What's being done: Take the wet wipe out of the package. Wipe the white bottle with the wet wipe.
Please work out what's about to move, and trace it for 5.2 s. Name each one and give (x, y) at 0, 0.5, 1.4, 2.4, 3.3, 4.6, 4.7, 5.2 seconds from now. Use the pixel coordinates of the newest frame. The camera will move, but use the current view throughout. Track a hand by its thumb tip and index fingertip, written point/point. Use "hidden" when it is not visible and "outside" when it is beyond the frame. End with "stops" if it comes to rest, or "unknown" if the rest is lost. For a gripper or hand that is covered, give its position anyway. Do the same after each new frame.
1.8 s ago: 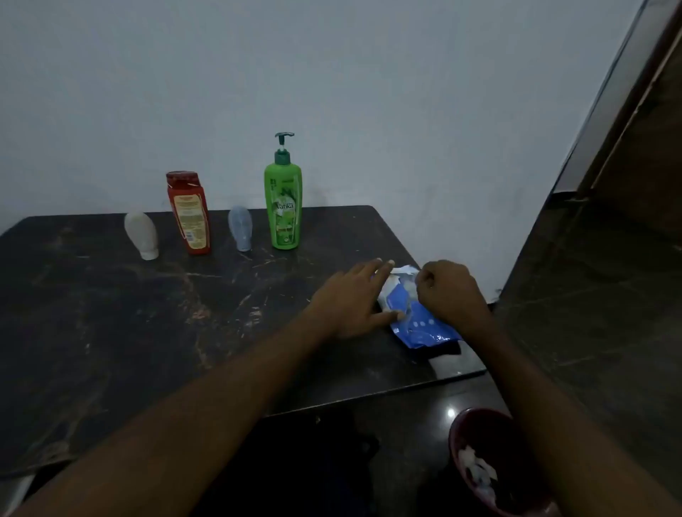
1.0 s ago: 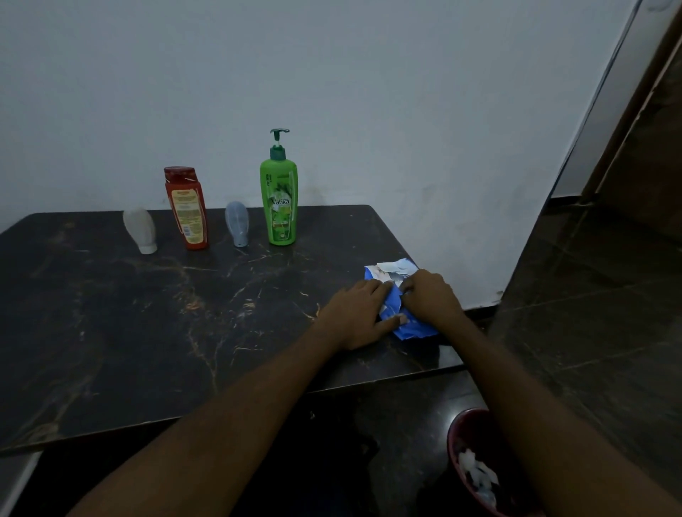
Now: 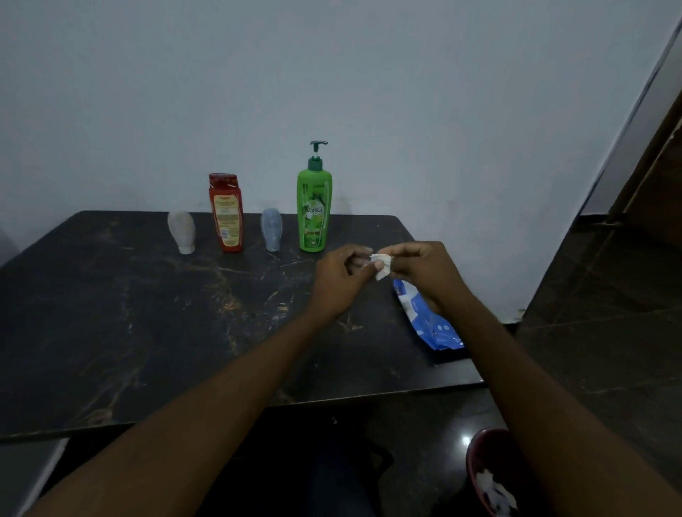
white wet wipe: (380, 265) (261, 265) (213, 259) (272, 306) (292, 320) (265, 333) (270, 330) (280, 322)
small white bottle: (182, 231) (182, 231) (183, 230) (243, 288) (269, 320) stops
left hand: (376, 263)/(369, 256) (257, 265)/(258, 261) (196, 250)/(173, 239) (246, 318)/(234, 300) (257, 331)/(256, 315) (262, 329)/(259, 316) stops
right hand: (391, 266)/(380, 257) (254, 261)/(258, 257) (215, 253)/(216, 250) (272, 300)/(271, 297) (293, 314)/(292, 310) (268, 331)/(267, 326) (276, 327)/(273, 327) (288, 315)/(281, 319)

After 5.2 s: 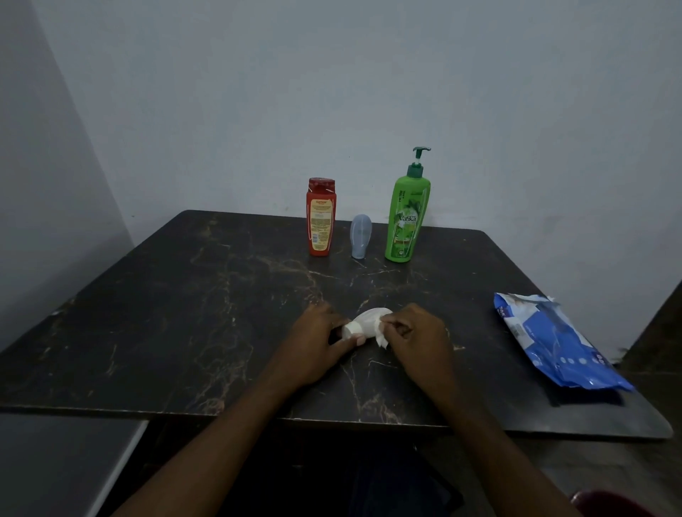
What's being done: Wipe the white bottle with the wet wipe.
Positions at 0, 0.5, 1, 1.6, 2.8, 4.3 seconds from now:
white wet wipe: (380, 333) (388, 334) (395, 334) (397, 332) (388, 328) (390, 322)
right hand: (389, 326)/(382, 329) (395, 324)/(390, 327) (404, 325)/(399, 326) (404, 323)/(400, 320) (391, 321)/(390, 314) (395, 318)/(389, 319)

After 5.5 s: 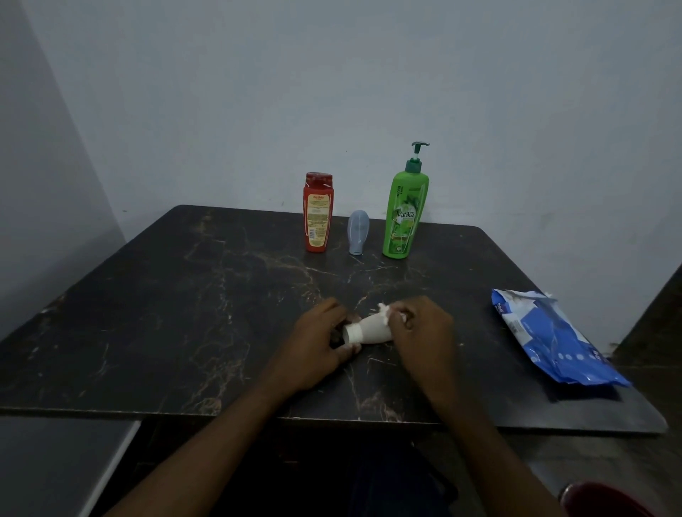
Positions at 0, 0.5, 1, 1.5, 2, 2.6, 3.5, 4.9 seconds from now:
white wet wipe: (385, 312) (360, 322) (406, 323) (396, 320) (378, 325) (407, 330) (394, 335) (370, 329)
small white bottle: (371, 329) (356, 332) (377, 327) (375, 328) (363, 328) (372, 327) (370, 327) (367, 322)
left hand: (359, 345)/(356, 326) (358, 346)/(356, 323) (358, 346)/(357, 320) (361, 345)/(357, 324) (358, 344)/(360, 320) (353, 334)/(355, 311) (345, 342)/(355, 315) (355, 337)/(356, 317)
right hand: (394, 312)/(388, 312) (368, 315)/(364, 314) (412, 314)/(404, 314) (400, 315)/(396, 311) (384, 324)/(378, 322) (413, 319)/(406, 312) (402, 329)/(396, 328) (380, 326)/(375, 318)

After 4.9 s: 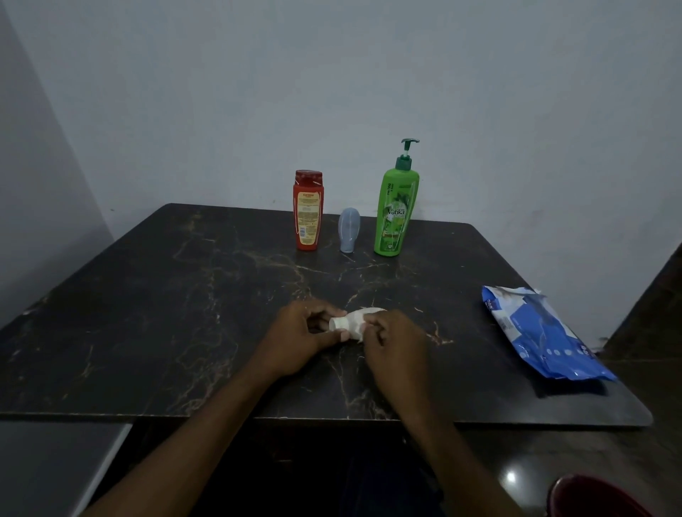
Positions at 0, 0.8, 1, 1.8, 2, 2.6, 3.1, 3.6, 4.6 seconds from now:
white wet wipe: (360, 327) (387, 312) (352, 321) (345, 323) (378, 315) (347, 323) (397, 298) (359, 319) (346, 310)
small white bottle: (357, 321) (364, 326) (344, 329) (338, 331) (357, 324) (339, 328) (362, 305) (355, 293) (349, 304)
left hand: (345, 336)/(345, 315) (346, 341)/(347, 317) (345, 343)/(343, 321) (342, 341)/(339, 322) (344, 341)/(339, 319) (343, 340)/(338, 321) (333, 323)/(329, 308) (331, 314)/(327, 306) (326, 302)/(329, 310)
right hand: (370, 325)/(365, 316) (396, 308)/(390, 301) (363, 314)/(356, 311) (354, 323)/(349, 314) (386, 321)/(379, 302) (354, 316)/(348, 310) (401, 293)/(392, 284) (362, 309)/(360, 307) (360, 314)/(349, 305)

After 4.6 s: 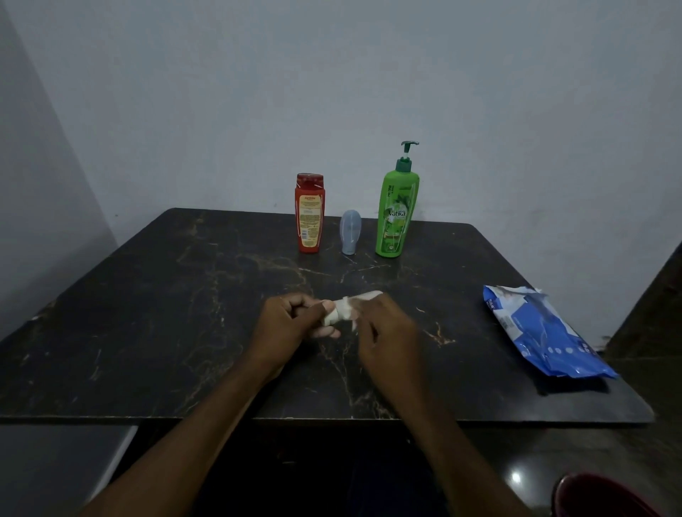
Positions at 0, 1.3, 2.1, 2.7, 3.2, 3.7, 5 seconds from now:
white wet wipe: (348, 311) (394, 315) (382, 321) (361, 326) (364, 331) (359, 324) (363, 320)
small white bottle: (352, 305) (360, 313) (336, 316) (340, 331) stops
left hand: (329, 304)/(332, 311) (332, 313)/(334, 296) (343, 310)/(344, 300) (354, 334)/(353, 323) (351, 321)/(350, 322) (348, 320)/(348, 321) (345, 324)/(350, 326)
right hand: (362, 315)/(352, 306) (396, 309)/(386, 304) (389, 310)/(382, 302) (367, 311)/(359, 308) (372, 328)/(368, 323) (364, 319)/(360, 316) (370, 309)/(351, 314)

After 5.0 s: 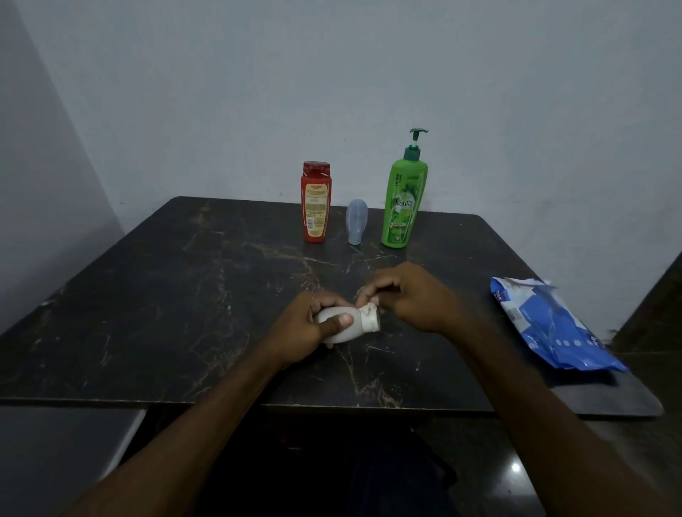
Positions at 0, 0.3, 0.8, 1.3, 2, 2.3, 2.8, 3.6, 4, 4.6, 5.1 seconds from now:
small white bottle: (347, 323) (347, 322) (348, 320) (342, 303) (340, 310) (342, 312) (338, 310) stops
left hand: (351, 313)/(356, 315) (350, 312)/(356, 313) (349, 315)/(356, 308) (340, 302)/(344, 296) (335, 310)/(348, 298) (340, 310)/(353, 298) (339, 307)/(354, 294) (341, 308)/(354, 295) (339, 306)/(351, 295) (338, 304)/(348, 291) (337, 304)/(349, 290)
right hand: (377, 298)/(357, 304) (378, 300)/(358, 303) (375, 304)/(365, 302) (381, 320)/(372, 312) (372, 300)/(364, 290) (371, 298)/(363, 292) (368, 306)/(363, 299) (367, 306)/(363, 301) (364, 302)/(361, 298) (366, 293)/(362, 291) (370, 299)/(367, 295)

